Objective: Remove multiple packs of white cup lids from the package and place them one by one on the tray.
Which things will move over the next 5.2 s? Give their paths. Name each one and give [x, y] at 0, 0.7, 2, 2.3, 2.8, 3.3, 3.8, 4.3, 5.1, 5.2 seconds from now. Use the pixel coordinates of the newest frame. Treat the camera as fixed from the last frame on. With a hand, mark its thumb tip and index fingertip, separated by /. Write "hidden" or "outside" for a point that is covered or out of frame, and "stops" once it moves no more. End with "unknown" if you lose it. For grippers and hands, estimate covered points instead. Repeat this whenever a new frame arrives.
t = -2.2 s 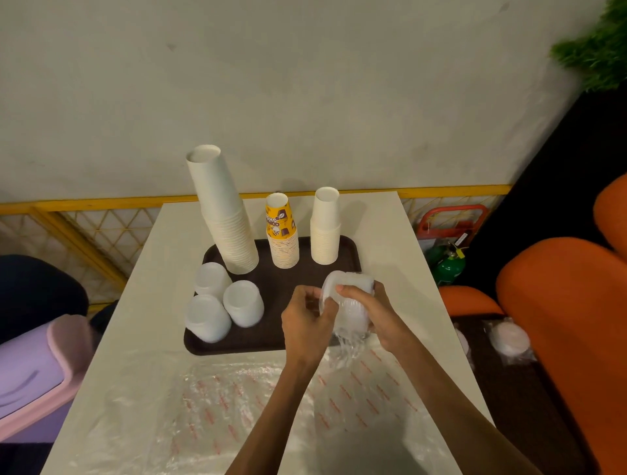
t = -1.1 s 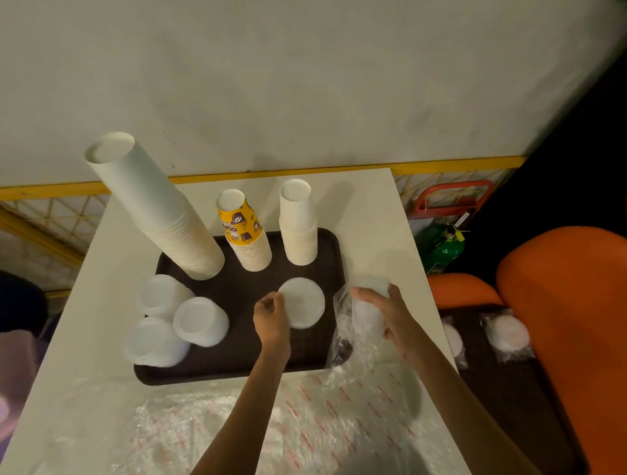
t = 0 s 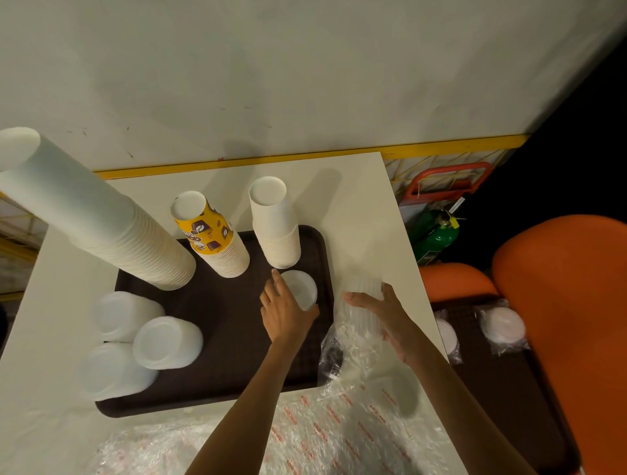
clear plastic lid bag: [356, 331] [362, 341] [364, 450] [363, 444] [357, 438] [360, 418] [369, 378] [380, 330] [376, 316] [377, 316]
small stack of white lids: hidden hidden hidden hidden [337, 401] [330, 382] [332, 353] [288, 295] [301, 289] [302, 289]
left hand: [318, 303]/[271, 269] [297, 296]/[261, 271] [356, 439]/[349, 411] [350, 428]/[352, 407] [336, 403]/[343, 395] [328, 389]/[333, 371] [324, 343]/[317, 324] [270, 287]/[263, 284] [322, 300]/[273, 271] [328, 306]/[276, 269]
right hand: [341, 289]/[364, 272] [350, 299]/[371, 277] [346, 390]/[353, 329] [353, 372]/[357, 327] [345, 382]/[353, 322] [337, 357]/[364, 317] [332, 333]/[376, 299] [356, 286]/[390, 269] [358, 269]/[391, 256] [358, 269]/[392, 255]

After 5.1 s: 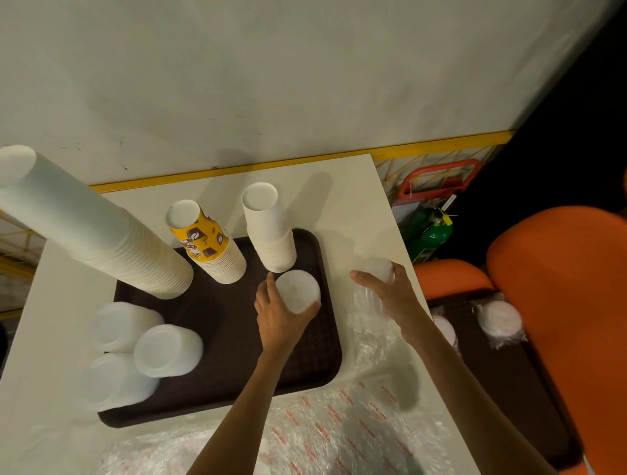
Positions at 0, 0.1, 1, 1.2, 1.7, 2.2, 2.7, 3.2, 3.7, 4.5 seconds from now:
clear plastic lid bag: [371, 313] [373, 313] [375, 318] [368, 328] [365, 356] [365, 394] [363, 397] [360, 391] [363, 395] [368, 397]
left hand: [319, 302]/[270, 275] [325, 307]/[272, 273] [321, 313]/[265, 279] [303, 311]/[265, 284] [336, 357]/[331, 329] [365, 373]/[347, 330] [352, 363]/[354, 335] [339, 346]/[347, 329] [356, 367]/[356, 335] [351, 351]/[359, 335]
right hand: [351, 268]/[384, 254] [352, 269]/[385, 254] [348, 270]/[383, 254] [348, 277]/[380, 259] [348, 304]/[362, 279] [350, 315]/[349, 302] [352, 315]/[354, 304] [353, 311]/[354, 304] [352, 309]/[353, 305] [355, 306]/[354, 300]

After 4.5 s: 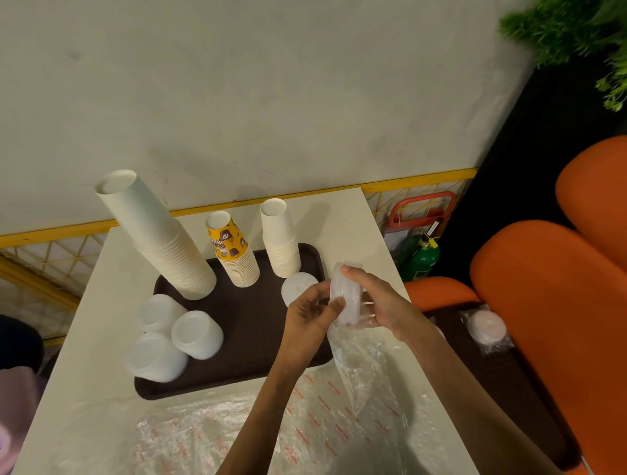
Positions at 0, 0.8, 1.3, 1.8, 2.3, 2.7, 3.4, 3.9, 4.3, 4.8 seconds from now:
clear plastic lid bag: [353, 336] [353, 327] [357, 317] [362, 300] [362, 305] [362, 305] [349, 305] [351, 316] [354, 319] [357, 305]
small stack of white lids: [337, 294] [330, 284] [314, 267] [301, 282] [301, 284] [302, 285] [296, 277] stops
small stack of white lids: hidden [353, 291] [357, 284] [358, 272] [358, 275] [358, 276] [348, 276] [339, 280] [333, 282] [316, 268]
left hand: [338, 297]/[343, 283] [317, 281]/[319, 268] [298, 268]/[291, 260] [289, 282]/[284, 279] [306, 284]/[279, 275] [323, 299]/[282, 276] [323, 264]/[322, 255] [332, 282]/[324, 270] [320, 281]/[313, 271] [296, 273]/[298, 269]
right hand: [341, 269]/[343, 276] [343, 266]/[347, 266] [344, 268]/[364, 264] [343, 259]/[366, 259] [345, 261]/[367, 262] [345, 263]/[367, 263] [338, 260]/[353, 259] [338, 256]/[352, 260] [351, 268]/[352, 258] [360, 262]/[362, 266]

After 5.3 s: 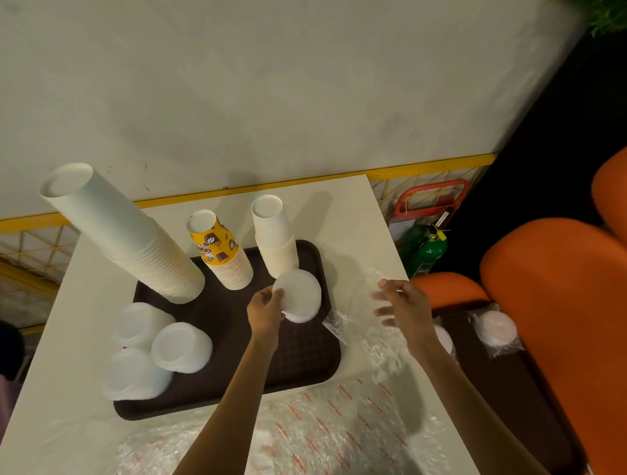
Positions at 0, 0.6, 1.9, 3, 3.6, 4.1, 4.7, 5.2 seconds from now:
clear plastic lid bag: [364, 319] [361, 317] [361, 317] [344, 326] [317, 324] [288, 338] [314, 396] [345, 409]
left hand: [278, 290]/[275, 289] [309, 295]/[273, 279] [323, 307]/[281, 270] [343, 366]/[333, 332] [294, 341]/[300, 340] [267, 336]/[263, 342] [219, 355]/[209, 321] [264, 339]/[268, 332]
right hand: [379, 279]/[381, 284] [375, 279]/[375, 286] [375, 279]/[375, 286] [392, 281]/[367, 280] [361, 307]/[356, 291] [320, 358]/[313, 335] [335, 313]/[335, 319] [340, 306]/[344, 313]

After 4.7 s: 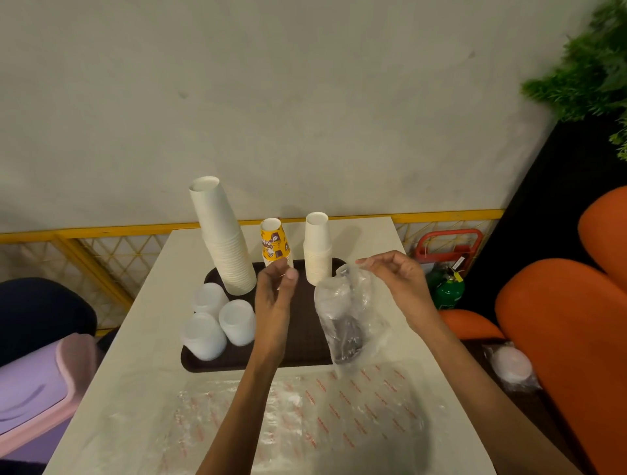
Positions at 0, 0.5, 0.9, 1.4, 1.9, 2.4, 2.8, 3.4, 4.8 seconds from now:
clear plastic lid bag: [348, 315] [369, 322] [366, 323] [357, 322] [376, 308] [363, 281] [353, 280] [349, 292] [314, 331]
left hand: [299, 266]/[287, 261] [323, 264]/[323, 268] [321, 268]/[327, 270] [296, 260]/[306, 268] [358, 254]/[357, 257] [304, 244]/[311, 250] [287, 251]/[291, 251] [286, 251]/[293, 258] [248, 319]/[253, 323]
right hand: [365, 263]/[365, 263] [368, 261]/[371, 262] [371, 257]/[373, 256] [375, 251]/[371, 245] [364, 245]/[380, 214] [431, 246]/[417, 252] [415, 244]/[396, 260] [396, 245]/[383, 249] [371, 324]/[367, 327]

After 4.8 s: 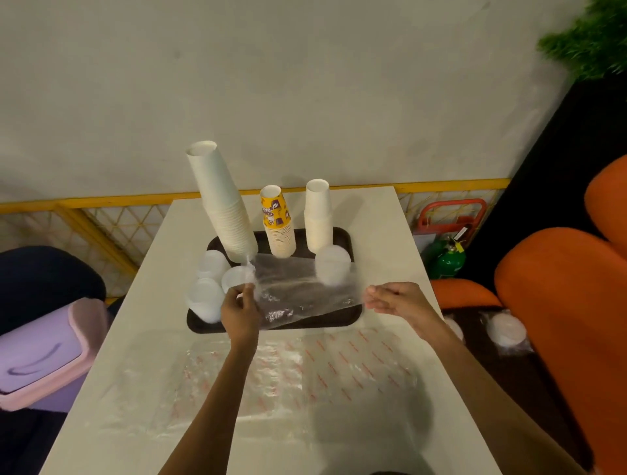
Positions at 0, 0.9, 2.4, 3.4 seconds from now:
clear plastic lid bag: [312, 292] [280, 370] [268, 356] [268, 356]
left hand: [248, 284]/[253, 287] [238, 369]/[226, 367] [267, 371]/[263, 349] [282, 361]/[277, 350]
right hand: [368, 288]/[364, 291] [331, 348]/[342, 363] [278, 361]/[280, 347] [318, 343]/[319, 339]

